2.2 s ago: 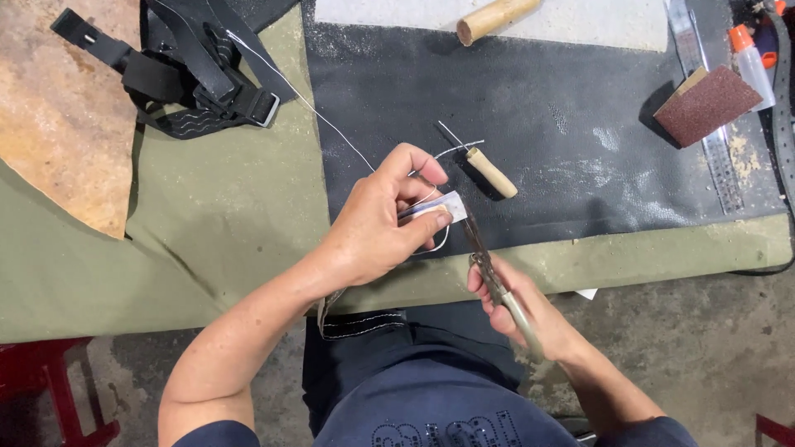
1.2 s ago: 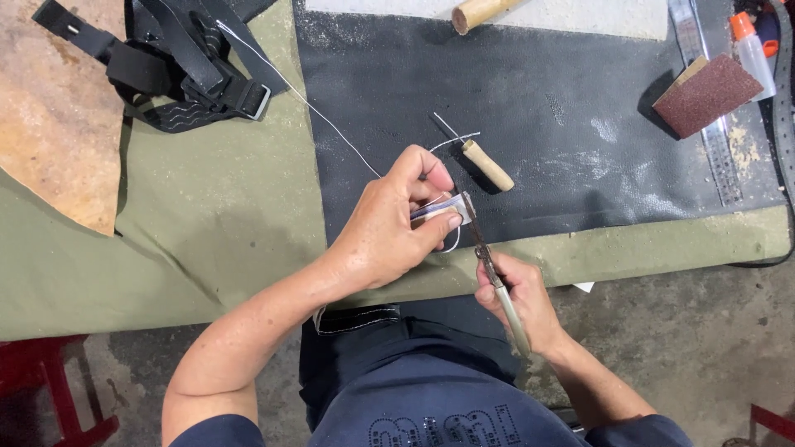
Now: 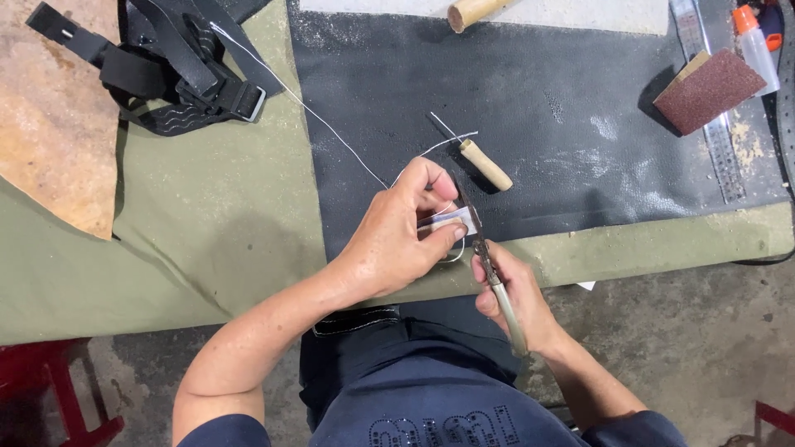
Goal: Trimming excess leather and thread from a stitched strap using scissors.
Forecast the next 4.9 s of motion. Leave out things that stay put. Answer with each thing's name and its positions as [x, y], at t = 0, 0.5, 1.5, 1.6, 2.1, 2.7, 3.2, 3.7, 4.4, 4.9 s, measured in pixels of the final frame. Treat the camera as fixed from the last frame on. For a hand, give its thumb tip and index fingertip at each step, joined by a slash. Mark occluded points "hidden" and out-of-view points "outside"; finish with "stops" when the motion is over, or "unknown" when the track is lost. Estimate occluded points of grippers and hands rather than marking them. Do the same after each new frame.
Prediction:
large metal scissors: [484, 255] [484, 250] [464, 184] [443, 175] [496, 221] [511, 171] [548, 128] [596, 103] [534, 162] [502, 51]
stitched leather strap with white thread: [439, 225] [440, 227] [353, 258] [348, 254] [331, 259] [367, 274] [401, 244] [412, 209] [417, 217] [421, 229]
left hand: [456, 231]/[451, 195] [461, 237]/[455, 201] [406, 172]/[384, 125] [389, 167]/[361, 118] [375, 169]/[372, 156] [432, 210]/[431, 170] [318, 200]/[307, 167] [409, 239]/[415, 217] [416, 200]/[425, 200] [424, 235]/[436, 208]
right hand: [472, 294]/[476, 278] [475, 284]/[472, 277] [452, 209]/[468, 195] [448, 205]/[460, 191] [480, 251]/[494, 237] [465, 205]/[472, 183] [475, 171]/[491, 150] [502, 131]/[522, 122] [467, 200]/[473, 188] [453, 92]/[482, 49]

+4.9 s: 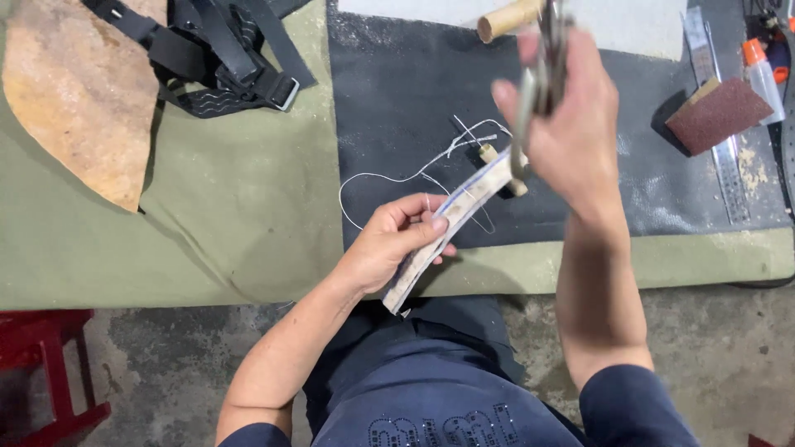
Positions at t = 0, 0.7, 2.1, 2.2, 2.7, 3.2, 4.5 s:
large metal scissors: [544, 56] [532, 189] [482, 186] [486, 184] [550, 181] [521, 170] [563, 130]
stitched leather strap with white thread: [445, 223] [477, 211] [432, 200] [431, 202] [431, 213] [421, 195] [481, 47]
left hand: [448, 228]/[460, 206] [353, 138]/[381, 136] [433, 159]/[425, 153] [432, 159]/[424, 153] [432, 172]/[436, 152] [414, 181]/[452, 170] [481, 121]/[449, 37]
right hand: [494, 91]/[525, 54] [463, 220]/[486, 200] [435, 207]/[450, 193] [434, 208]/[450, 194] [477, 195]/[492, 182] [457, 208]/[474, 193] [477, 152]/[501, 145]

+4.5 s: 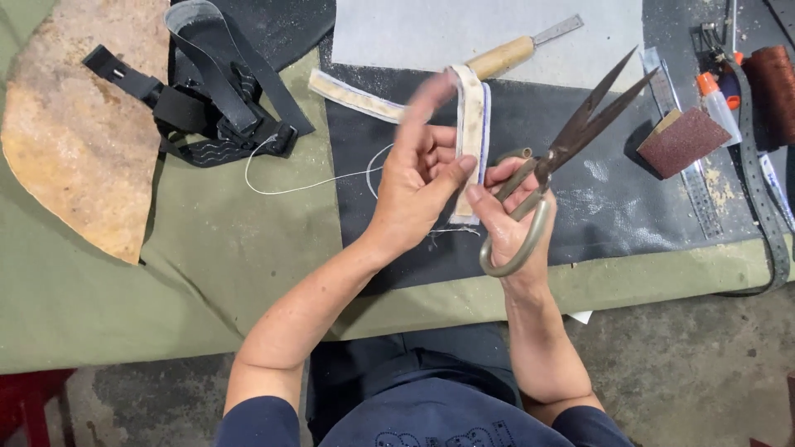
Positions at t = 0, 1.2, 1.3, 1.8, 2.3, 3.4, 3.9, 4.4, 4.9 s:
large metal scissors: [547, 166] [566, 273] [543, 273] [522, 268] [516, 265] [503, 245] [484, 235] [483, 240] [489, 244]
stitched leather strap with white thread: [467, 97] [410, 52] [421, 60] [469, 84] [475, 87] [448, 60] [421, 47] [427, 55] [434, 61]
left hand: [472, 162]/[438, 90] [463, 161]/[441, 82] [471, 177]/[456, 96] [495, 206]/[505, 133] [492, 207]/[509, 136] [478, 184]/[480, 112] [460, 171]/[455, 102] [463, 172]/[462, 113] [470, 173]/[467, 116]
right hand: [470, 189]/[491, 182] [555, 287]/[539, 264] [542, 288]/[512, 268] [531, 300]/[504, 302] [517, 290]/[504, 304] [498, 268]/[490, 283] [472, 261]/[475, 278] [473, 267]/[468, 273] [472, 267]/[473, 280]

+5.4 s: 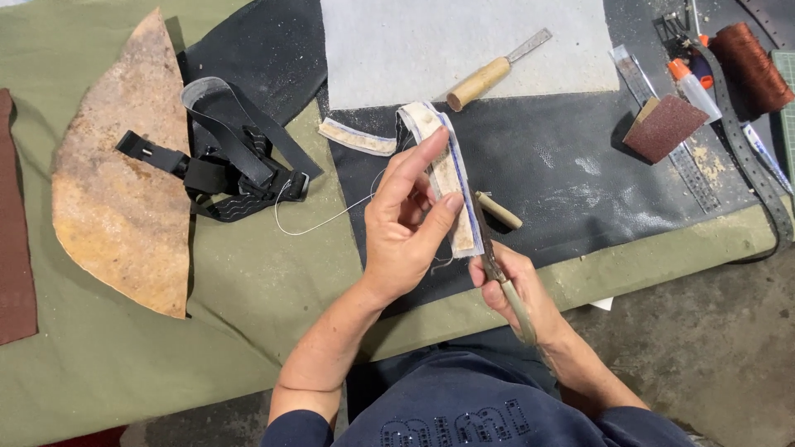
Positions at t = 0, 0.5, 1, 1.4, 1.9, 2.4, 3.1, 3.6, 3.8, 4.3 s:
large metal scissors: [492, 261] [494, 259] [496, 260] [528, 196] [485, 156] [484, 145] [549, 362] [554, 315] [507, 287] [500, 292]
stitched leather strap with white thread: [421, 119] [424, 123] [425, 125] [418, 120] [406, 105] [403, 84] [388, 162] [391, 174] [389, 169] [394, 176]
left hand: [460, 193]/[436, 132] [462, 197]/[448, 140] [465, 198]/[447, 133] [447, 172]/[423, 99] [401, 61]/[380, 15] [367, 40]/[352, 12] [373, 124]/[365, 89] [431, 238]/[412, 199] [426, 234]/[413, 194] [448, 271]/[437, 244]
right hand: [481, 283]/[475, 288] [483, 272]/[478, 285] [484, 272]/[485, 292] [513, 233]/[477, 218] [442, 190]/[460, 185] [444, 182]/[447, 179] [545, 394]/[548, 382] [528, 326]/[542, 307] [497, 324]/[497, 301] [506, 297]/[492, 324]

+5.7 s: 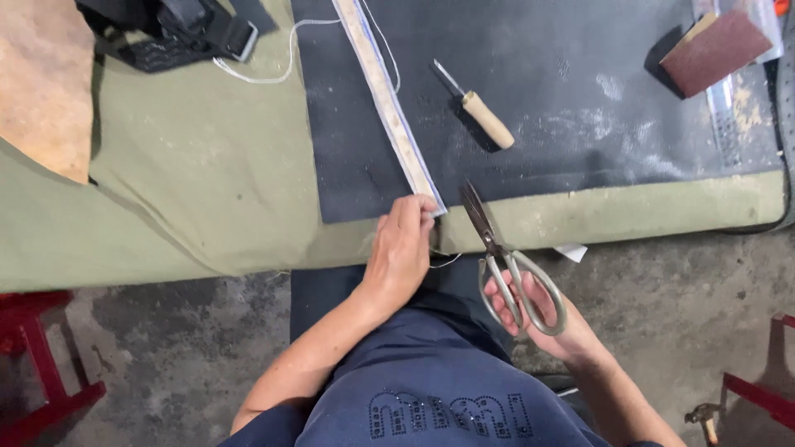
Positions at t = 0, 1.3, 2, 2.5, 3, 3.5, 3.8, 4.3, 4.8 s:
large metal scissors: [496, 252] [471, 265] [470, 268] [467, 261] [491, 283] [468, 259] stops
stitched leather strap with white thread: [383, 93] [395, 121] [395, 121] [396, 123] [395, 123] [397, 126] stops
left hand: [430, 218]/[432, 206] [432, 227]/[441, 230] [434, 228]/[442, 232] [433, 234]/[440, 238] [429, 229]/[430, 238] [431, 235]/[435, 241] stops
right hand: [519, 273]/[490, 288] [478, 294]/[466, 296] [467, 276]/[462, 299] [462, 272]/[457, 286] [491, 298]/[480, 311] [475, 274]/[455, 286] [471, 283]/[458, 283] [482, 294]/[464, 293] [471, 274]/[465, 303]

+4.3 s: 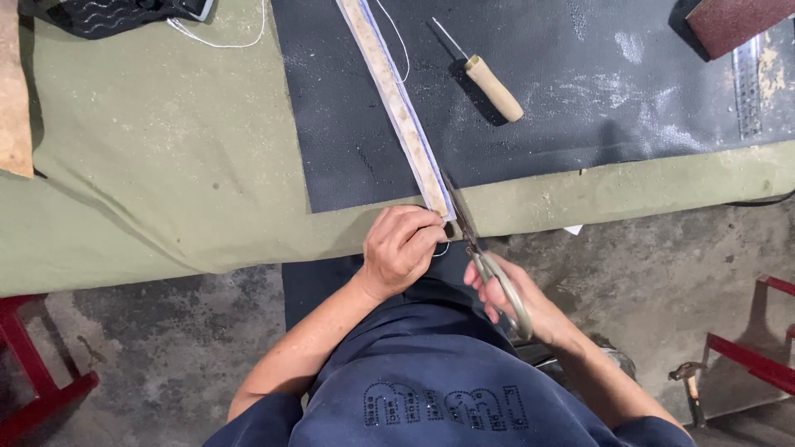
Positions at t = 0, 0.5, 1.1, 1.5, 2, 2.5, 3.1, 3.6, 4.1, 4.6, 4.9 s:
stitched leather strap with white thread: [394, 103] [394, 100] [392, 101] [389, 102] [390, 100] [406, 114] [435, 92] stops
left hand: [438, 226]/[443, 232] [439, 229]/[444, 233] [438, 241]/[444, 240] [439, 240]/[444, 240] [442, 237]/[443, 242] [447, 254]/[449, 264] [425, 93]/[427, 67] [416, 57]/[405, 31] [439, 97]/[445, 73] outside [225, 156]/[192, 143]
right hand: [490, 287]/[468, 282] [476, 263]/[468, 292] [473, 260]/[465, 283] [469, 261]/[466, 284] [469, 254]/[468, 285] stops

